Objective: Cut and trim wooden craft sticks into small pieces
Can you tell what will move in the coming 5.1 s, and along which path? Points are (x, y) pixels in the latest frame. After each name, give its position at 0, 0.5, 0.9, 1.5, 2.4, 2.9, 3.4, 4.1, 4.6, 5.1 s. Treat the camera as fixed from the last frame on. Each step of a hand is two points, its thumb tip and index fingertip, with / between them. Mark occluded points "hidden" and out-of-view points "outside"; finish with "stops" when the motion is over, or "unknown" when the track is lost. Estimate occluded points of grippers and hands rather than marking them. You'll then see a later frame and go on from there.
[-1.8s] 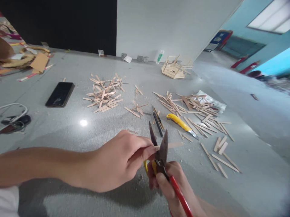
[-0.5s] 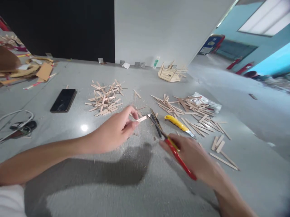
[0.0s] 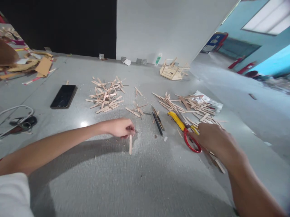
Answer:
wooden craft stick: (130, 144) (137, 142) (139, 138) stops
slim gold craft knife: (159, 119) (155, 113) (148, 123) (142, 134) hidden hidden hidden hidden hidden hidden
right hand: (187, 128)/(196, 134) (160, 119)/(160, 119) (156, 131)/(157, 136) (149, 140)/(142, 138) (151, 140)/(142, 134) (151, 139)/(144, 137) (152, 138)/(150, 145) (154, 139)/(151, 145) stops

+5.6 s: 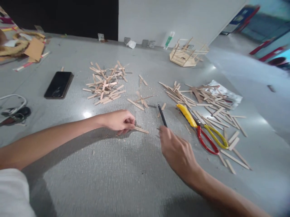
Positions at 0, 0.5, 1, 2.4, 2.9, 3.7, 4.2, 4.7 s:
wooden craft stick: (141, 130) (159, 104) (176, 116) (144, 133) (144, 134) (143, 132) (141, 132) (140, 131)
slim gold craft knife: (160, 130) (184, 113) (167, 121) (158, 117) (155, 119) (151, 133) (161, 136) (160, 136)
left hand: (137, 131)/(129, 132) (149, 113)/(141, 120) (158, 128)/(146, 141) (138, 132)/(133, 136) stops
right hand: (166, 134)/(159, 131) (182, 123)/(183, 106) (165, 124)/(174, 103) (160, 126)/(159, 108) (157, 128)/(151, 119) (153, 132)/(149, 134) (151, 134)/(142, 130) (152, 134)/(144, 129)

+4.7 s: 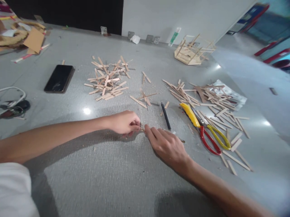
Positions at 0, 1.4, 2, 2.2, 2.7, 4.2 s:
wooden craft stick: (143, 130) (159, 125) (176, 127) (173, 131) (169, 132) (179, 118)
slim gold craft knife: (163, 135) (164, 129) (172, 142) (172, 143) (170, 147) (214, 128)
left hand: (141, 130)/(134, 135) (154, 124)/(146, 133) (153, 130)/(161, 129) (154, 134)/(154, 135) (150, 137)/(149, 139) (156, 121)/(152, 136)
right hand: (154, 132)/(146, 127) (167, 131)/(162, 124) (171, 139)/(167, 147) (170, 142)/(164, 148) (166, 145)/(164, 155) (192, 133)/(185, 140)

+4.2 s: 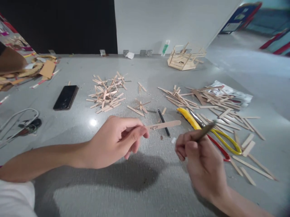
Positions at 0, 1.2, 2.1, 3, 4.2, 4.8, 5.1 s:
wooden craft stick: (164, 125) (141, 136) (141, 138) (143, 139) (149, 132) (154, 132) (153, 135)
slim gold craft knife: (203, 133) (163, 141) (166, 141) (167, 146) (155, 137) (158, 145) (159, 146)
left hand: (144, 129)/(142, 144) (139, 137)/(130, 142) (139, 137)/(130, 143) (141, 139)/(131, 143) (141, 134)/(134, 142) (137, 137)/(143, 134) (137, 141)/(143, 137)
right hand: (183, 139)/(179, 146) (154, 139)/(147, 136) (161, 140)/(155, 145) (161, 141)/(156, 147) (156, 138)/(156, 142) (153, 143)/(153, 152) (153, 143)/(157, 156)

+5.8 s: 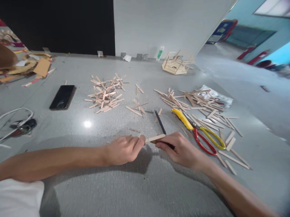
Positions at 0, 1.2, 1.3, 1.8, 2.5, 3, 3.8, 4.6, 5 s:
wooden craft stick: (155, 138) (152, 121) (151, 121) (151, 124) (148, 121) (151, 131) (144, 120) (147, 123) (144, 120)
slim gold craft knife: (162, 143) (161, 146) (160, 144) (159, 136) (151, 133) (158, 135) (149, 130) (152, 131) (147, 131)
left hand: (138, 142)/(144, 138) (146, 127)/(136, 141) (146, 128)/(136, 141) (143, 132)/(141, 140) (138, 133)/(136, 139) (135, 138)/(138, 141) (133, 133)/(135, 137) (136, 133)/(136, 137) (136, 131)/(134, 136)
right hand: (154, 142)/(157, 153) (155, 138)/(145, 138) (155, 137)/(145, 137) (154, 136)/(149, 142) (149, 134)/(143, 137) (159, 137)/(152, 140) (149, 132)/(142, 133) (152, 132)/(144, 133) (147, 133)/(141, 134)

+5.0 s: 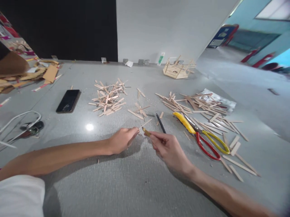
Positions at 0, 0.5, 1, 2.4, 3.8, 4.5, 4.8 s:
wooden craft stick: (145, 124) (152, 126) (155, 129) (157, 133) (157, 114) (161, 137) (154, 141)
slim gold craft knife: (149, 134) (166, 142) (171, 148) (160, 139) (172, 124) (184, 151) (173, 150)
left hand: (138, 133)/(136, 139) (144, 131)/(144, 140) (149, 131)/(144, 146) (141, 135)/(139, 140) (148, 121)/(143, 137) (157, 141)/(156, 158) (156, 142)/(152, 157)
right hand: (149, 135)/(142, 137) (164, 135)/(151, 139) (167, 144)/(154, 141) (159, 138)/(168, 154) (172, 125)/(163, 134) (166, 143)/(168, 138) (157, 144)/(153, 142)

